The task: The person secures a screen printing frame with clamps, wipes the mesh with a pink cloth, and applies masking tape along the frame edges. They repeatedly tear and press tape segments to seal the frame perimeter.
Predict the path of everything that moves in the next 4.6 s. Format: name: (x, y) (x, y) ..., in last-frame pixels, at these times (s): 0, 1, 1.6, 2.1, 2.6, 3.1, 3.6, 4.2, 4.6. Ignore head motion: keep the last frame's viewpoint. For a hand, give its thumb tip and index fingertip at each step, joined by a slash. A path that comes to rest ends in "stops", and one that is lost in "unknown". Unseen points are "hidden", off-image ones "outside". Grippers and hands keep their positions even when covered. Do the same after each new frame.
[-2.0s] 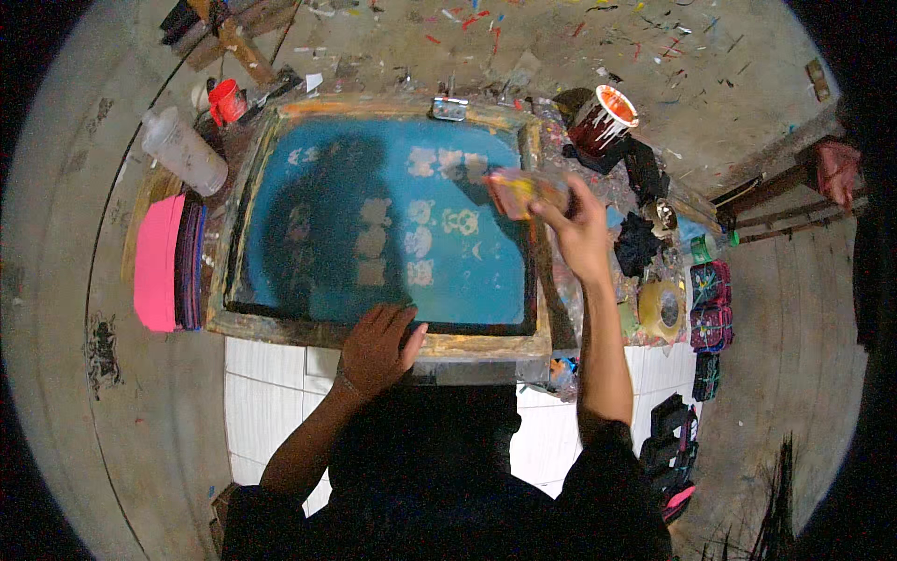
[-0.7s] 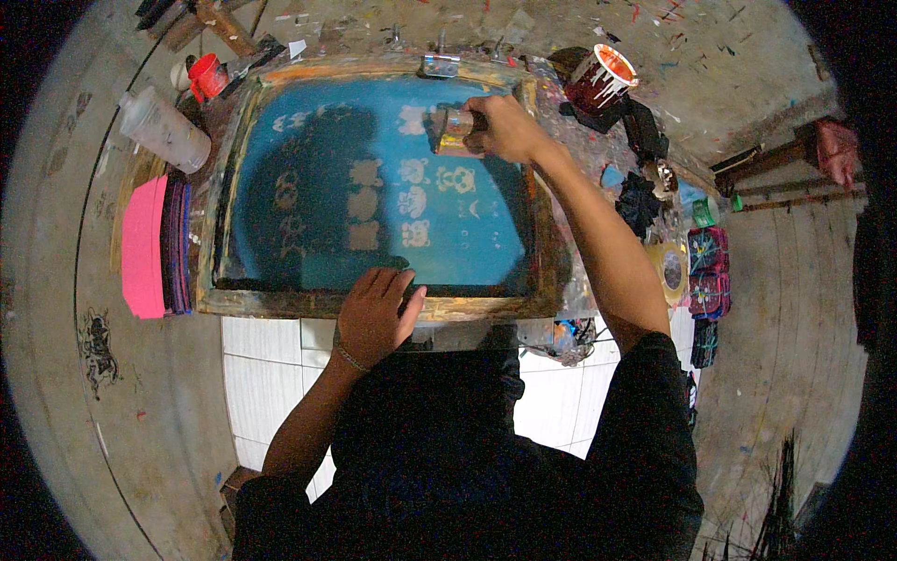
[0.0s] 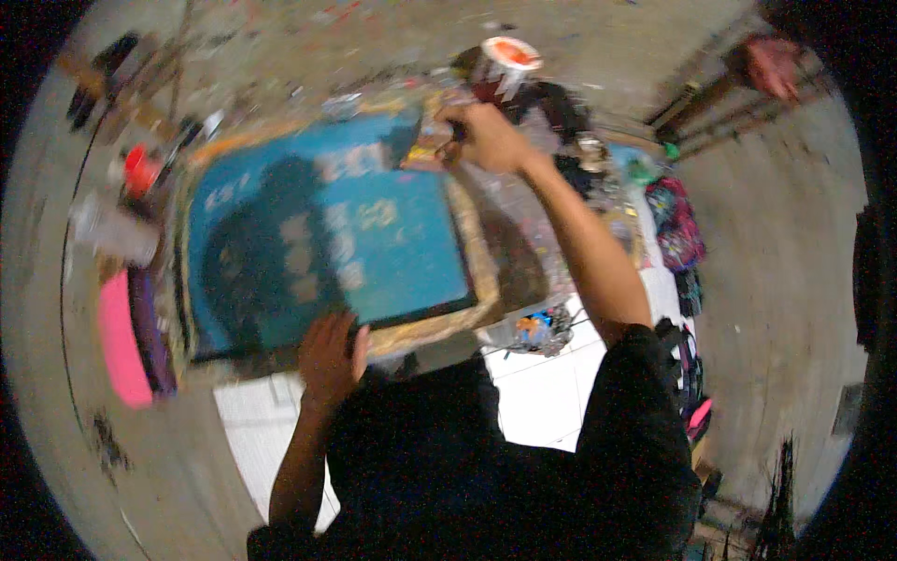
small wooden squeegee: (432, 140) (574, 142) (595, 145) stops
roll of yellowish clear tape: (621, 233) (621, 233) (621, 233) (621, 233) (606, 233) (651, 251) (657, 250) (655, 260) (698, 370)
brown cardboard scrap: hidden hidden hidden (637, 248) (640, 260) (642, 271) (600, 263) (591, 277) (649, 316)
left hand: (360, 330)/(349, 317) (341, 345)/(332, 334) (338, 342)/(331, 334) (327, 333)/(320, 334) (352, 326)/(340, 319) (365, 333)/(352, 319) (354, 329)/(343, 318) (608, 253)/(612, 241) (662, 294)/(667, 287)
right hand: (449, 152)/(440, 127) (592, 146)/(598, 125) (589, 164)/(599, 153) (634, 292)/(643, 283) (594, 223)/(601, 212) (659, 242)/(659, 231) (643, 244)/(646, 235) (649, 257)/(647, 252) (704, 365)/(703, 361)

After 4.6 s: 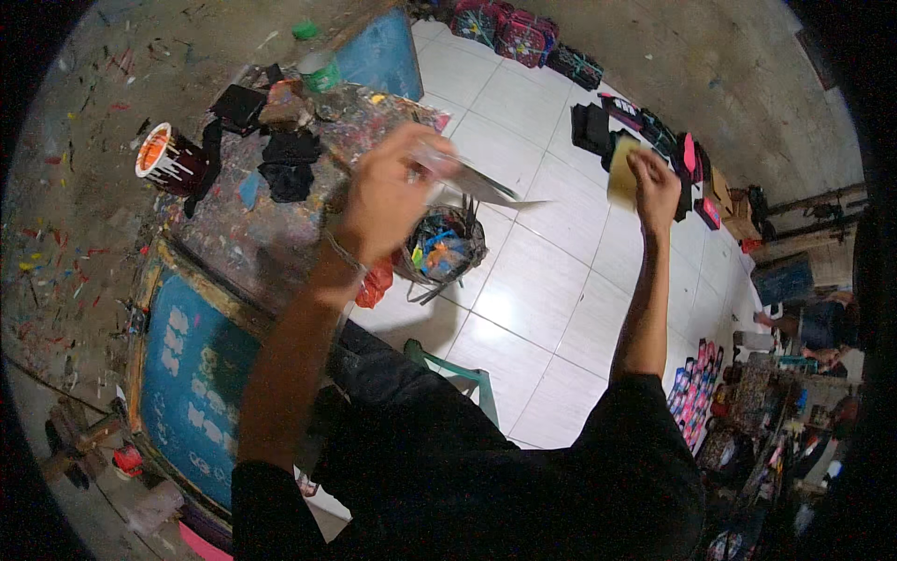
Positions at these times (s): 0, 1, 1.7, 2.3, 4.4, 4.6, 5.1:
roll of yellowish clear tape: (626, 174) (527, 336) (410, 444) (426, 430) (366, 500) (366, 495) (388, 207)
brown cardboard scrap: (491, 188) (469, 246) stops
left hand: (452, 172)/(451, 159) (493, 309)/(476, 283) (387, 438)/(382, 424) (165, 492)/(163, 474) unknown
right hand: (632, 160)/(630, 154) (527, 323)/(526, 326) (401, 435)/(375, 411) (435, 454)/(402, 409) outside outside (376, 240)/(365, 217)

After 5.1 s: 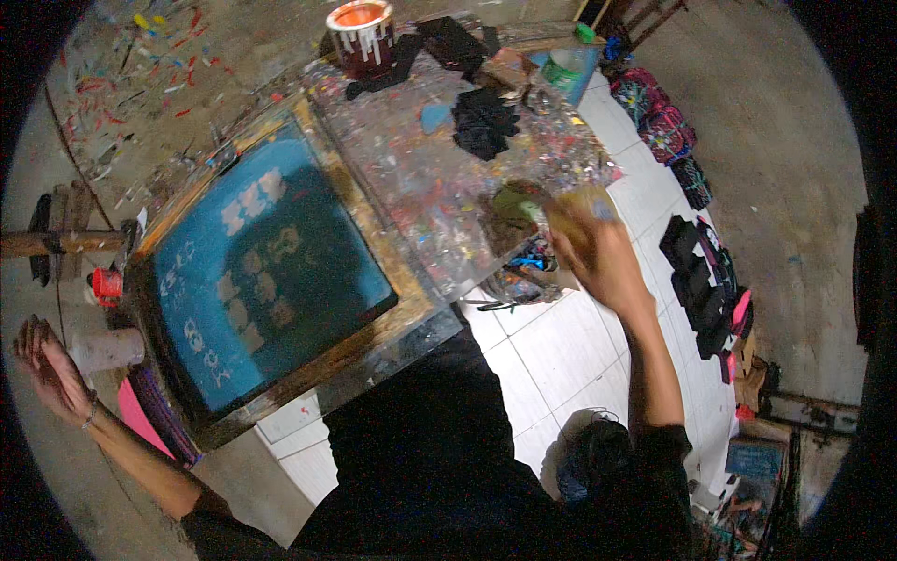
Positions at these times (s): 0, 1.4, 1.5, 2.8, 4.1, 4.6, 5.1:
roll of yellowish clear tape: (579, 217) (558, 166) stops
strip of clear tape: (315, 456) (292, 311) (317, 290) (338, 246) (348, 245) (337, 249) (341, 246)
left hand: (30, 352)/(29, 341) (135, 170)/(142, 157) (187, 151)/(193, 142) (285, 142)/(279, 138) (291, 143)/(279, 136) (321, 204)/(262, 162) (334, 199)/(279, 160)
right hand: (557, 237)/(557, 212) (412, 421)/(405, 386) (421, 428)/(411, 380) (431, 415)/(412, 358) (439, 412)/(425, 362) (430, 415)/(409, 355) (418, 418)/(406, 352)

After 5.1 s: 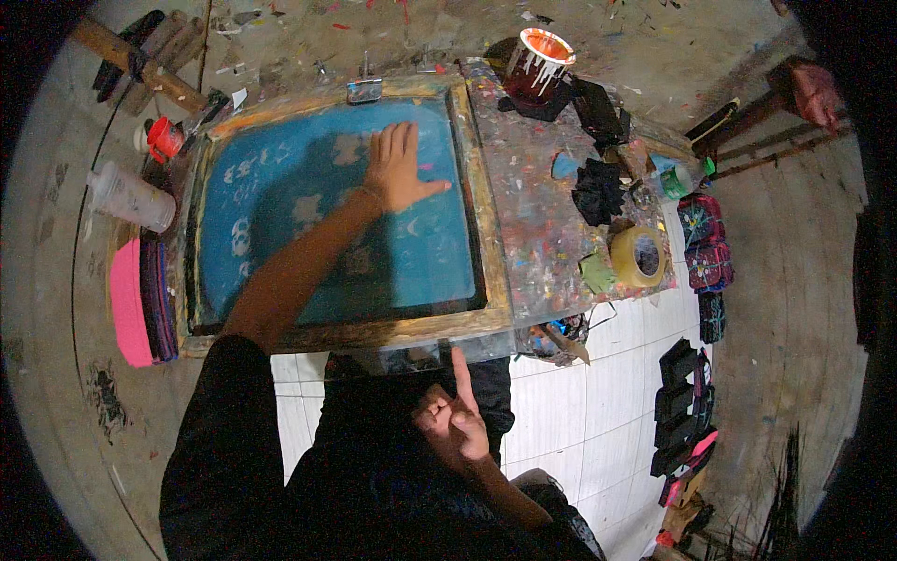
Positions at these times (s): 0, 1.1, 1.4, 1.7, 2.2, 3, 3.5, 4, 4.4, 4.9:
roll of yellowish clear tape: (639, 257) (639, 257) (639, 257) (639, 257) (639, 257) (639, 257) (639, 257) (639, 257) (642, 264) (515, 433)
left hand: (445, 187)/(414, 124) (451, 246)/(429, 175) (458, 275)/(456, 244) (453, 294)/(453, 284) (449, 399)/(459, 357) (406, 291)/(423, 255) (409, 323)/(434, 309) (444, 365)/(454, 317) (454, 434)/(471, 394) (528, 434)/(539, 398)
right hand: (456, 417)/(457, 353) (447, 425)/(438, 364) (452, 419)/(441, 370) (465, 412)/(454, 371) (528, 401)/(519, 382) (551, 362)/(540, 351) (560, 342)/(550, 332) (605, 313)/(612, 301) (625, 245)/(631, 246) (536, 419)/(535, 410)

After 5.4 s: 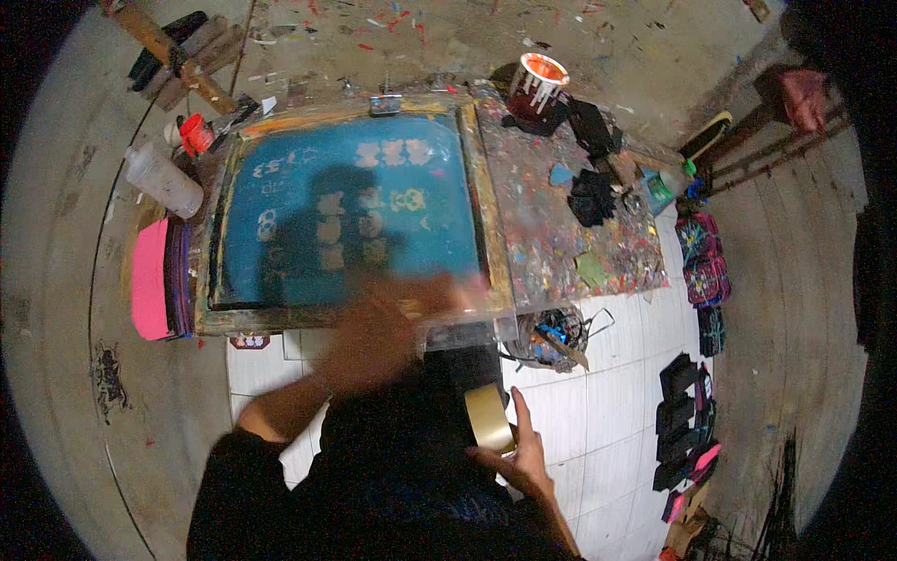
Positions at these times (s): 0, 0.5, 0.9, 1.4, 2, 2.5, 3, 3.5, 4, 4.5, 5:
roll of yellowish clear tape: (489, 419) (492, 433) (580, 436) (603, 431) (650, 257) (643, 255) stops
strip of clear tape: (479, 344) (360, 293) hidden hidden hidden hidden hidden (452, 203) (454, 207) stops
left hand: (439, 323)/(454, 304) (221, 146)/(232, 127) unknown
right hand: (471, 452)/(516, 390) (487, 451)/(479, 425) (536, 486)/(536, 467) (537, 460)/(528, 448) (625, 252)/(633, 237) (588, 367)/(597, 346) (539, 403)/(551, 363) (470, 368)/(470, 318) (477, 354)/(473, 309) (476, 357)/(474, 311) (472, 349)/(468, 306)

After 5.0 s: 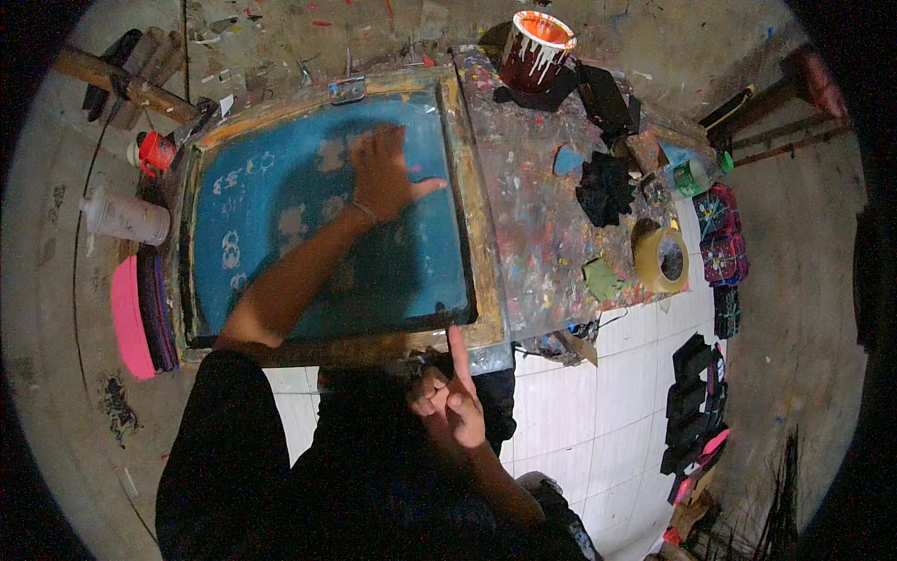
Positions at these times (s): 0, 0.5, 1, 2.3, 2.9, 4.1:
left hand: (440, 185)/(405, 127) (456, 291)/(442, 218) (450, 283)/(442, 219) (458, 313)/(462, 246) (410, 154)/(421, 133) (407, 340)/(418, 300)
right hand: (452, 398)/(455, 331) (445, 390)/(464, 341) (478, 321)/(468, 311) (506, 313)/(502, 299) (558, 328)/(554, 317) (646, 231)/(663, 234)

